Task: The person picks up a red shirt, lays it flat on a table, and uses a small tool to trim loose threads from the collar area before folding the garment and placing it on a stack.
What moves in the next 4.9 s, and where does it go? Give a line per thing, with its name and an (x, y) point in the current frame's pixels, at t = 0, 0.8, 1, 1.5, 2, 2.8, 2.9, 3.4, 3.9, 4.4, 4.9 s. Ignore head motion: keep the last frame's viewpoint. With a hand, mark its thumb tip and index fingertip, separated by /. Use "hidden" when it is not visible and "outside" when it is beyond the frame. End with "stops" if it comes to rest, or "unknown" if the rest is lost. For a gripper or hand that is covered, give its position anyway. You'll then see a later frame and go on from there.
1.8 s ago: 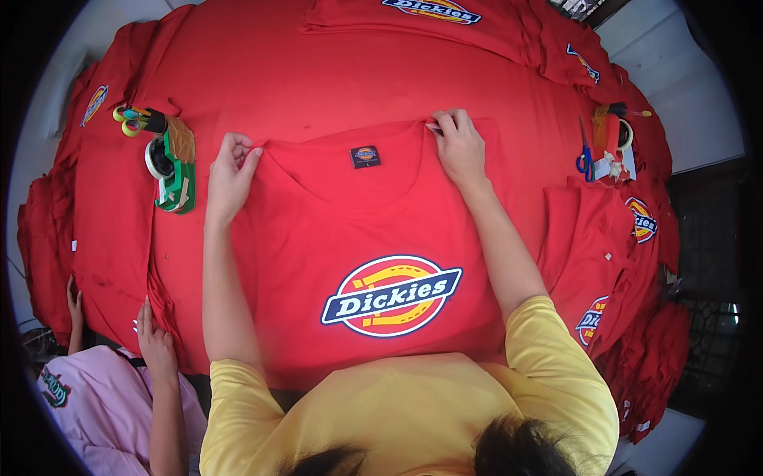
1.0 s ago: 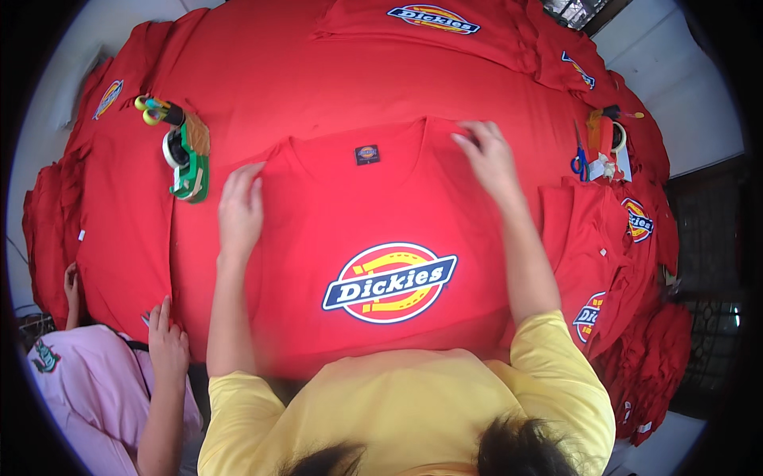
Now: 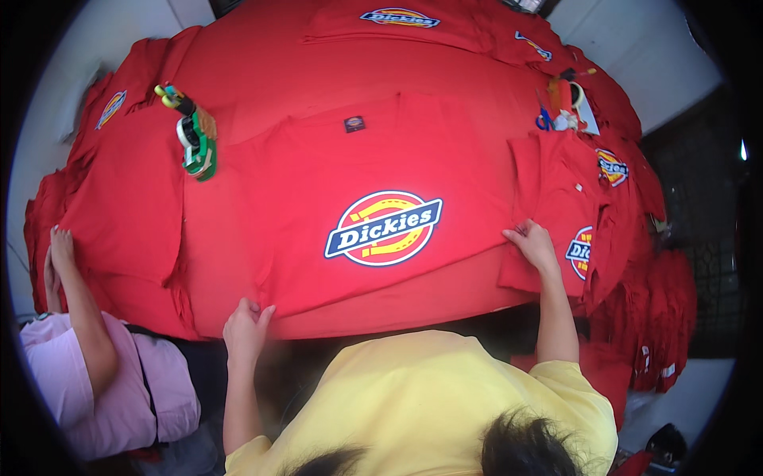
red Dickies sleeveless shirt: (372, 202) (425, 275) (402, 211) outside (536, 48) stops
black thread snips: (568, 236) (654, 235) (599, 160) (637, 47) (600, 74) (487, 158) stops
folded red shirt with white sticker: (554, 208) (554, 208) (554, 208) (554, 208) (554, 208) (554, 208) (554, 208) (554, 208) (554, 208) (555, 226) (556, 216)
left hand: (271, 310)/(254, 313) (70, 234)/(67, 201) (183, 48)/(192, 40) outside (480, 140)/(468, 112) (438, 132)/(432, 109) (441, 130)/(434, 107) (443, 129)/(436, 108) (424, 123)/(424, 115) (507, 220)/(494, 214) (539, 252)/(543, 219)
right hand: (509, 233)/(523, 234) (644, 230)/(636, 221) (597, 141)/(590, 134) (636, 35)/(632, 30) (594, 90)/(592, 77) (474, 241)/(478, 223) (476, 314)/(478, 296) (464, 422)/(472, 420) (540, 418)/(543, 414) (583, 303)/(584, 296) (587, 214)/(594, 205)

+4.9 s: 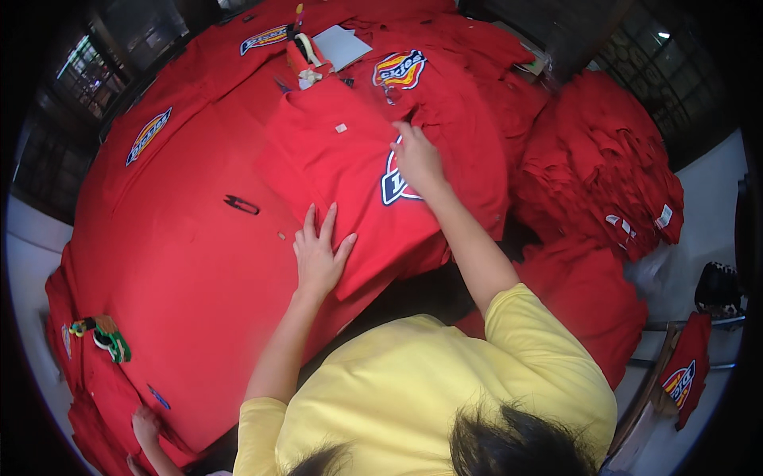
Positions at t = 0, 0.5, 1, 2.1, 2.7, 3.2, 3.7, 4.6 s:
red Dickies sleeveless shirt: (444, 113) (444, 113) (446, 102) (220, 440) (246, 443) outside outside (218, 462)
left hand: (351, 240)/(327, 207) (353, 237)/(334, 206) (370, 255)/(350, 219) outside/(171, 451) outside/(285, 475) outside outside outside
right hand: (389, 149)/(393, 130) (508, 51)/(508, 59) (478, 56)/(481, 63) (269, 432)/(234, 402) (235, 403)/(217, 395) (234, 380)/(232, 373) (241, 367)/(227, 372) (301, 319)/(268, 288)

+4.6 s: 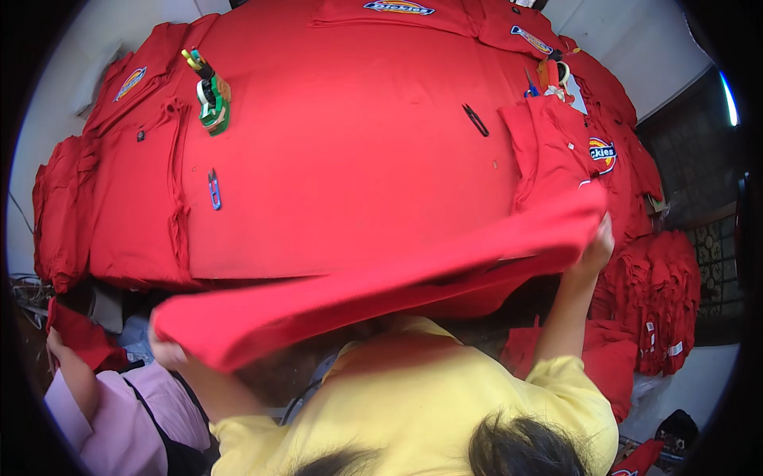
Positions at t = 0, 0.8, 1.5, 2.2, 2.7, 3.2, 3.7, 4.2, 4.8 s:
red Dickies sleeveless shirt: (381, 292) (384, 191) (389, 185) (389, 181) (390, 184) (392, 191) (390, 187) (392, 171) (384, 175)
left hand: (173, 326)/(188, 303) (280, 99)/(296, 99) (317, 106)/(333, 111) (402, 195)/(403, 171) (380, 138)/(384, 142) (374, 128)/(374, 141) (372, 129)/(374, 133) (363, 140)/(376, 139) (409, 204)/(404, 166)
right hand: (597, 213)/(577, 183) (454, 83)/(440, 87) (442, 106)/(432, 105) (435, 179)/(391, 160) (415, 157)/(400, 146) (410, 179)/(422, 189) (421, 151)/(409, 159) (436, 144)/(414, 137) (431, 182)/(394, 155)

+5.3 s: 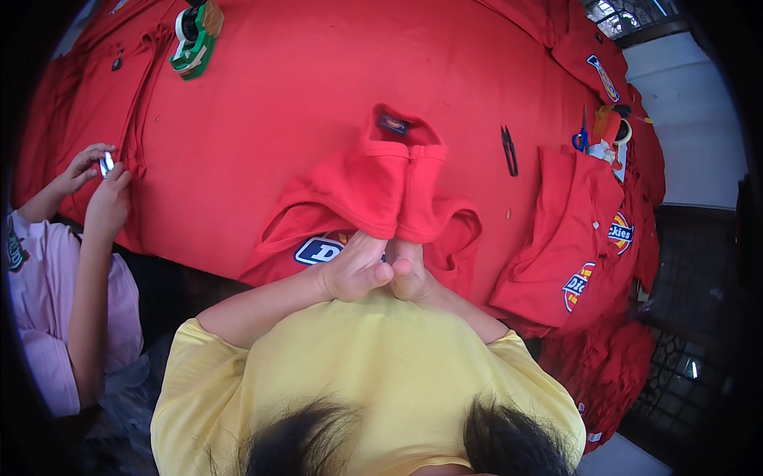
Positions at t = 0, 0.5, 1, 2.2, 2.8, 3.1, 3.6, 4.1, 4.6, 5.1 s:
red Dickies sleeveless shirt: (367, 220) (378, 204) (382, 206) (372, 204) (372, 207) (364, 212) (368, 218) (378, 217) (366, 221) (376, 217)
black thread snips: (509, 151) (508, 146) (508, 142) (466, 83) (415, 74) (386, 71) (331, 70) (487, 274) hidden hidden
left hand: (389, 275)/(404, 201) (294, 71)/(309, 69) (306, 135)/(340, 126) (292, 69)/(303, 66) (274, 153)/(279, 146) (250, 292)/(250, 274) (234, 274)/(230, 265) (310, 263)/(315, 229) (324, 253)/(336, 224) (380, 255)/(373, 246)
right hand: (402, 266)/(382, 200) (496, 101)/(491, 95) (507, 151)/(514, 139) (452, 91)/(463, 85) (292, 91)/(286, 80) (306, 90)/(296, 74) (328, 81)/(325, 68) (474, 266)/(485, 265) (375, 269)/(371, 258) (420, 250)/(412, 239)

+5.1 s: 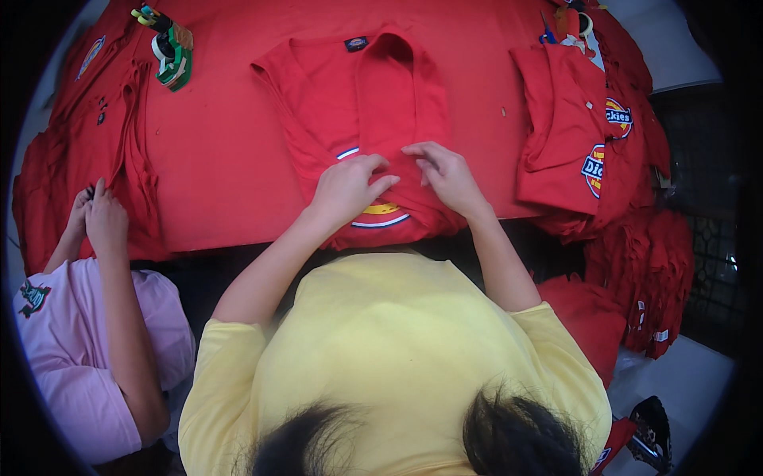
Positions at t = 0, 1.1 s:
red Dickies sleeveless shirt: (370, 143) (353, 142)
left hand: (384, 177)/(375, 172) (339, 184)/(336, 167)
right hand: (422, 162)/(411, 154) (430, 177)/(434, 171)

